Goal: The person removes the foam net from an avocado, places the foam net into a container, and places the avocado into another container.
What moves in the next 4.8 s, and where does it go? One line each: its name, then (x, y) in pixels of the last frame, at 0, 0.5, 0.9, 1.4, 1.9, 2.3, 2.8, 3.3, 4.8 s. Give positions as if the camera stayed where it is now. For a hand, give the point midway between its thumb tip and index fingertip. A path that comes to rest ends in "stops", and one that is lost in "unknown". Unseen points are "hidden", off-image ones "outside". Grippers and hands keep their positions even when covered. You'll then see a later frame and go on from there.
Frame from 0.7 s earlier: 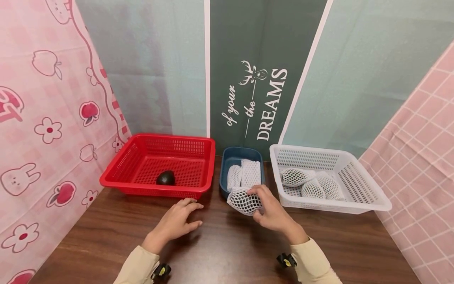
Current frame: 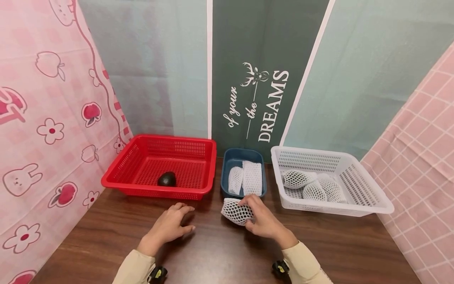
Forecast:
left hand: (197, 222) (194, 222) (197, 222) (200, 223) (213, 222) (217, 218) (221, 217) (227, 217) (232, 220)
right hand: (250, 215) (248, 217) (250, 216) (251, 217) (256, 220) (260, 220) (261, 215) (261, 217) (266, 220)

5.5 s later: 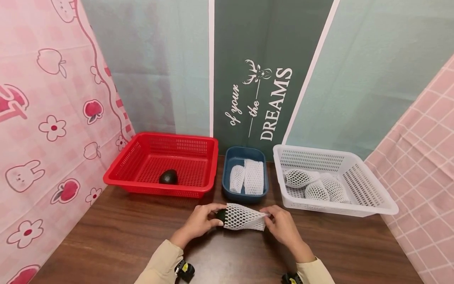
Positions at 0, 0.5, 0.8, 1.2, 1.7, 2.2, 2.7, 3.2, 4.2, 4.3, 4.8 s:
dark green avocado: (232, 216) (230, 216) (230, 217) (228, 217) (229, 218) (228, 219) (225, 220) (212, 216) (200, 214) (196, 213) (188, 214)
white foam net: (244, 217) (245, 218) (245, 218) (245, 220) (244, 220) (242, 221) (244, 223) (256, 219) (256, 205) (256, 199) (251, 180)
left hand: (229, 218) (227, 219) (227, 219) (229, 218) (234, 219) (235, 222) (231, 223) (215, 219) (202, 218) (198, 217) (191, 218)
right hand: (269, 218) (270, 219) (270, 220) (264, 221) (256, 221) (254, 224) (257, 222) (271, 219) (271, 204) (270, 198) (266, 179)

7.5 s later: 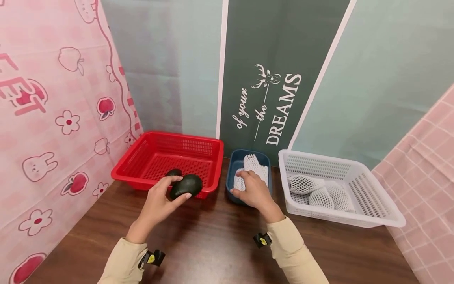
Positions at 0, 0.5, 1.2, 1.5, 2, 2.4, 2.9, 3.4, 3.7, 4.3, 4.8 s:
dark green avocado: (187, 187) (189, 176) (186, 162) stops
left hand: (189, 191) (193, 178) (193, 176) (197, 180) (211, 190) (220, 193) (230, 200) (236, 202) (239, 204) (249, 210) (255, 214)
right hand: (238, 184) (231, 185) (225, 188) (227, 191) (244, 195) (256, 196) (270, 194) (284, 192) (296, 192) (308, 194) (317, 196)

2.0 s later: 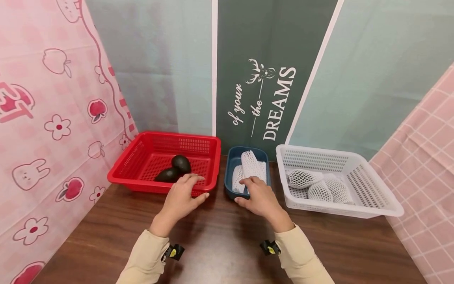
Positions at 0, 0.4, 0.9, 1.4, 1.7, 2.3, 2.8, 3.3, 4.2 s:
left hand: (209, 189) (217, 192) (228, 198) (234, 200) (238, 202) (248, 207) (254, 211) (259, 213) (258, 221)
right hand: (242, 193) (254, 193) (268, 191) (283, 188) (294, 188) (306, 189) (315, 190) (320, 190) (318, 195)

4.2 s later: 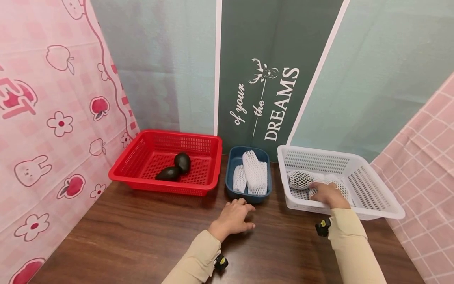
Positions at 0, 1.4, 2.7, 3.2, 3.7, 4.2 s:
dark green avocado: (319, 193) (326, 181) (301, 186) (290, 188) (276, 194) (262, 201)
white foam net: (319, 192) (326, 180) (300, 183) (289, 186) (275, 192) (261, 200)
left hand: (259, 221) (260, 210) (237, 214) (229, 214) (225, 214) (217, 214)
right hand: (319, 196) (326, 181) (301, 190) (294, 193) (284, 197) (271, 205)

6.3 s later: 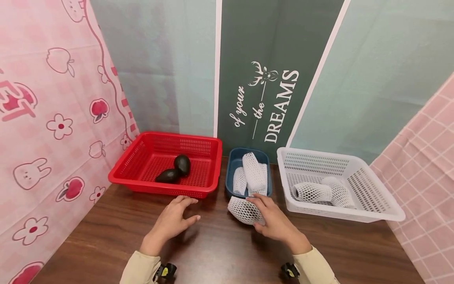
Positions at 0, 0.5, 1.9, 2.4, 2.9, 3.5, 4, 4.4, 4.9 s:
left hand: (201, 213) (216, 216) (230, 206) (236, 211) (239, 217) (238, 216) (237, 219) stops
right hand: (256, 214) (261, 213) (267, 214) (268, 214) (270, 216) (270, 216) (270, 219) stops

